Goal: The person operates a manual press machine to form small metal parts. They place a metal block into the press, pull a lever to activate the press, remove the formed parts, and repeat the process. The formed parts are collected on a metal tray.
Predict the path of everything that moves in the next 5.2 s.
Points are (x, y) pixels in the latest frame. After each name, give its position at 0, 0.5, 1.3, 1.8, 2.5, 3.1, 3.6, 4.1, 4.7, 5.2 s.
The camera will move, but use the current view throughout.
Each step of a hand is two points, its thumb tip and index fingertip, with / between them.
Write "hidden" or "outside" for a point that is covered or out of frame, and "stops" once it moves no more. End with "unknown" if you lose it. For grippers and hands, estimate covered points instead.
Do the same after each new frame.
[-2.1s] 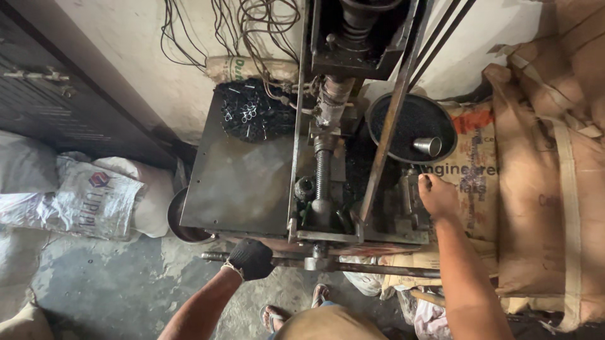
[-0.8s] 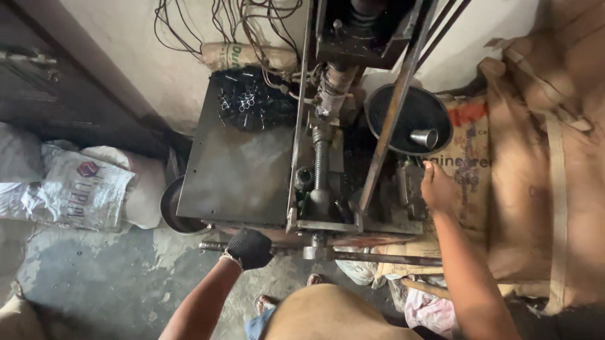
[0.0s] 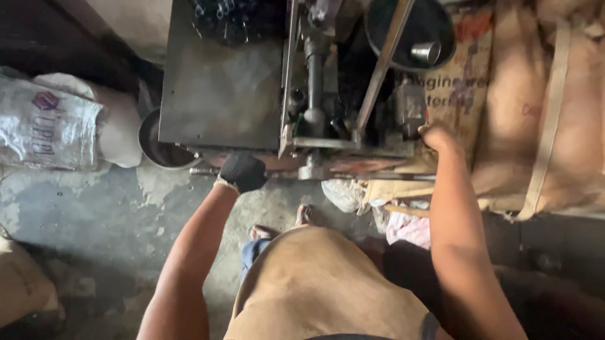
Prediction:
long steel screw handle bar: (314, 174) (320, 176) (319, 196) (317, 200) (316, 202) (328, 190) (349, 195) (303, 199) (349, 198) (352, 184)
short control lever with black knob: (427, 130) (435, 134) (441, 126) (441, 126) (441, 126) (441, 126) hidden hidden hidden hidden
left hand: (263, 177)/(258, 175) (266, 176)/(261, 173) (233, 179)/(225, 177) (230, 177)/(222, 176) (230, 183)/(221, 180) (235, 181)/(226, 180) (235, 184)/(227, 185) (219, 151)/(224, 146) (196, 137)/(202, 131) (209, 124)/(213, 121)
right hand: (418, 123)/(425, 118) (433, 133)/(431, 123) (405, 79)/(402, 74) (357, 52)/(358, 47) (340, 23)/(339, 14) (478, 111)/(487, 108) (490, 162)/(472, 164) (253, 186)/(264, 171) (417, 175)/(402, 173) (445, 144)/(434, 146)

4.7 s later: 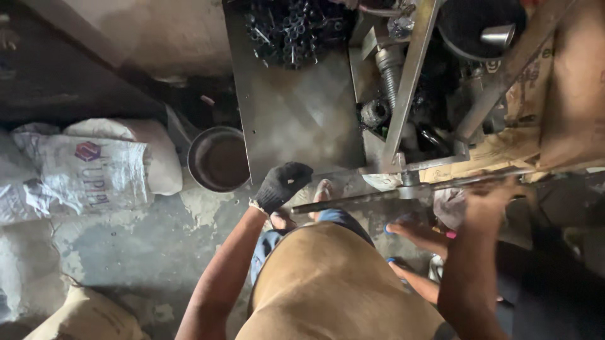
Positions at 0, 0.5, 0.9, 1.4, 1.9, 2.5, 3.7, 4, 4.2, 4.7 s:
long steel screw handle bar: (416, 192) (456, 196) (462, 203) stops
metal mold half with cavities: (377, 35) (377, 35) (377, 35) (381, 48) (328, 96) (305, 120) (311, 137) stops
metal mold cover half: (378, 42) (378, 42) (378, 42) (381, 55) (329, 102) (297, 124) (282, 142) (280, 150) (281, 145) (282, 151)
small black molded part: hidden hidden hidden hidden hidden hidden (311, 133) (313, 141) (312, 136) (325, 26)
left hand: (307, 179)/(309, 171) (317, 164)/(315, 158) (396, 64)/(377, 44) (383, 49)/(358, 33) (319, 115)/(309, 88) (315, 138)/(295, 105) (296, 165)/(276, 119) (290, 176)/(263, 126) (294, 173)/(254, 125) (291, 178)/(260, 132)
right hand: (511, 175)/(490, 172) outside/(603, 184) (449, 27)/(443, 38) (426, 43)/(419, 50) (419, 137)/(414, 133) (413, 132)/(417, 141) (366, 158)/(364, 154) (325, 136)/(331, 129) (327, 132)/(332, 129) (340, 35)/(337, 41)

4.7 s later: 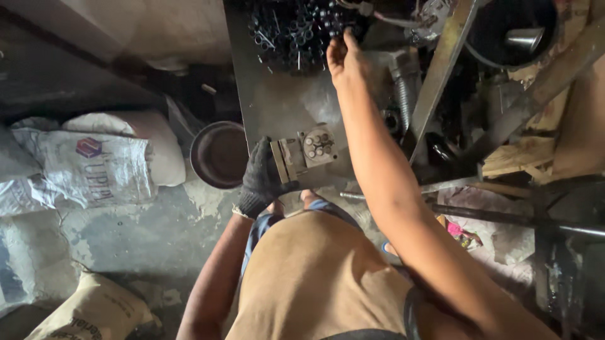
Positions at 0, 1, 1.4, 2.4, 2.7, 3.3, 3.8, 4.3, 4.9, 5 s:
long steel screw handle bar: (473, 214) (473, 214) (473, 214) (473, 214) (473, 214) (473, 214) (473, 214) (445, 200) (458, 198) (454, 197)
metal mold half with cavities: (318, 145) (314, 152) (309, 152) (370, 60) (383, 43) (381, 44) hidden hidden hidden hidden
metal mold cover half: (287, 159) (282, 160) (288, 150) (377, 68) (386, 53) (382, 52) hidden hidden hidden hidden
left hand: (297, 185)/(264, 140) (292, 183)/(266, 142) (290, 175)/(276, 130) (373, 84)/(350, 65) (364, 50)/(360, 40) (388, 56)/(372, 60) (368, 91)/(362, 74) (242, 183)/(236, 173) (305, 209)/(304, 200) (324, 208)/(323, 196)
right hand: (348, 30)/(344, 37) (332, 167)/(310, 135) (310, 172)/(303, 134) (430, 152)/(436, 149) (429, 151)/(434, 148) (433, 148)/(436, 149) (457, 156)/(457, 146) (475, 207)/(488, 195) (460, 224)/(446, 212) (529, 214)/(520, 220)

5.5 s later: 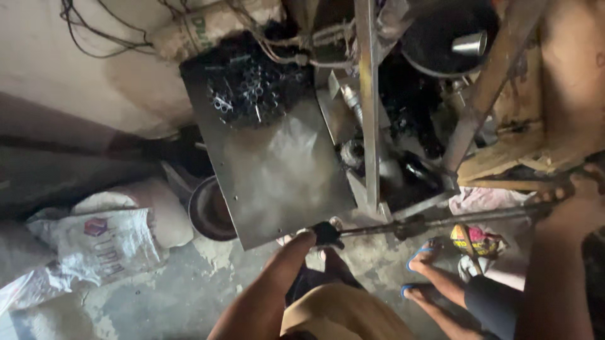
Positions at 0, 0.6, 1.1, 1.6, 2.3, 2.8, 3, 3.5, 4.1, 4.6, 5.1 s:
long steel screw handle bar: (435, 223) (410, 216) (403, 218) (394, 219) (389, 216) (396, 219) stops
short control lever with black knob: (509, 129) (509, 129) (509, 129) (512, 132) (476, 92) (486, 93) (484, 91) (489, 92) stops
left hand: (347, 251)/(338, 242) (315, 269)/(300, 261) (346, 248)/(338, 250) (348, 242)/(345, 243) (350, 240)/(346, 240) (361, 243)/(351, 244) (360, 242)/(351, 242) (357, 240)/(349, 241) (363, 240)/(352, 243) stops
right hand: (574, 182)/(578, 179) (508, 160)/(495, 159) (515, 155)/(498, 154) (515, 123)/(509, 114) (474, 89)/(467, 86) (481, 88)/(476, 85) (480, 88)/(476, 85) (481, 89)/(477, 83) (481, 85)/(476, 78) (485, 85)/(479, 79) (487, 85)/(478, 82)

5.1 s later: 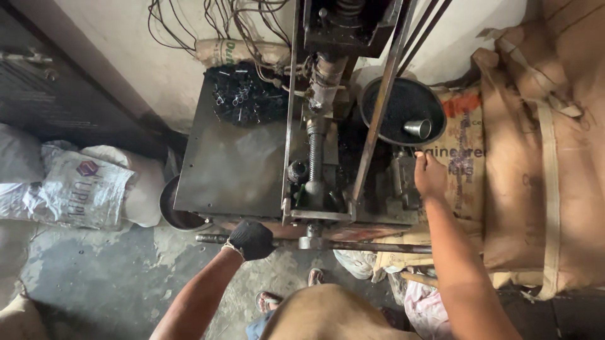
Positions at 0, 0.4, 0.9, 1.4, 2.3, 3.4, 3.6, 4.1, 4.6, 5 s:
long steel screw handle bar: (314, 244) (316, 249) (315, 235) (320, 237) (323, 247) (330, 241) (331, 240) (347, 249) (277, 247) (328, 256)
short control lever with black knob: (423, 159) (438, 163) (427, 196) (430, 202) hidden (435, 189) hidden hidden hidden hidden
left hand: (271, 246)/(263, 245) (270, 245)/(263, 246) (271, 238)/(265, 237) (271, 239)/(265, 237) (232, 239)/(227, 238) (237, 236)/(231, 235) (238, 238)/(231, 237) (243, 241)/(239, 241) (220, 207)/(225, 201) (202, 203)/(206, 194)
right hand: (421, 154)/(418, 152) (438, 157)/(434, 152) (418, 182)/(426, 183) (435, 199)/(430, 188) (383, 128)/(381, 123) (471, 176)/(480, 166) (461, 217)/(455, 215) (500, 238)/(478, 239) (235, 243)/(250, 228) (291, 240)/(296, 236)

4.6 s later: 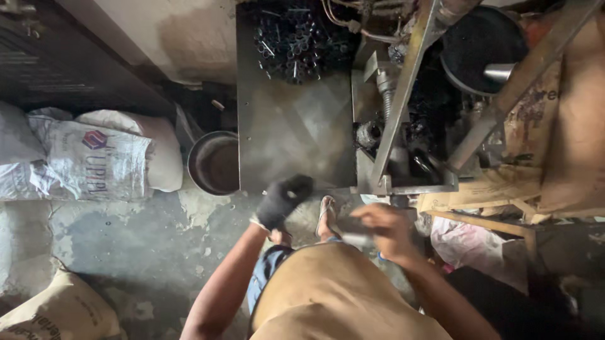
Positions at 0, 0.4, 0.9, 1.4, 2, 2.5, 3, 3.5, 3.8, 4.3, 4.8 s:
long steel screw handle bar: (383, 231) (398, 220) (452, 215) (454, 220) stops
metal mold half with cavities: (378, 61) (378, 61) (378, 61) (378, 61) (375, 74) (344, 97) (312, 145) (332, 136) (330, 150) (326, 148) (317, 142)
metal mold cover half: (378, 68) (378, 68) (378, 68) (378, 68) (373, 81) (342, 106) (302, 149) (317, 137) (314, 148) (311, 146) (297, 143)
left hand: (310, 194)/(311, 185) (292, 192)/(293, 182) (294, 194)/(296, 184) (369, 121)/(363, 107) (384, 64)/(365, 47) (339, 108)/(324, 84) (316, 163)/(299, 121) (335, 154)/(322, 108) (333, 164)/(341, 118) (323, 164)/(337, 123) (309, 162)/(302, 115)
right hand: (364, 242)/(370, 223) (367, 211)/(370, 206) (570, 201)/(552, 200) (477, 77)/(471, 76) (410, 75)/(406, 77) (422, 136)/(420, 135) (411, 152)/(413, 153) (412, 150)/(415, 152) (412, 146)/(415, 150) (411, 146)/(414, 144) (413, 147)/(415, 145)

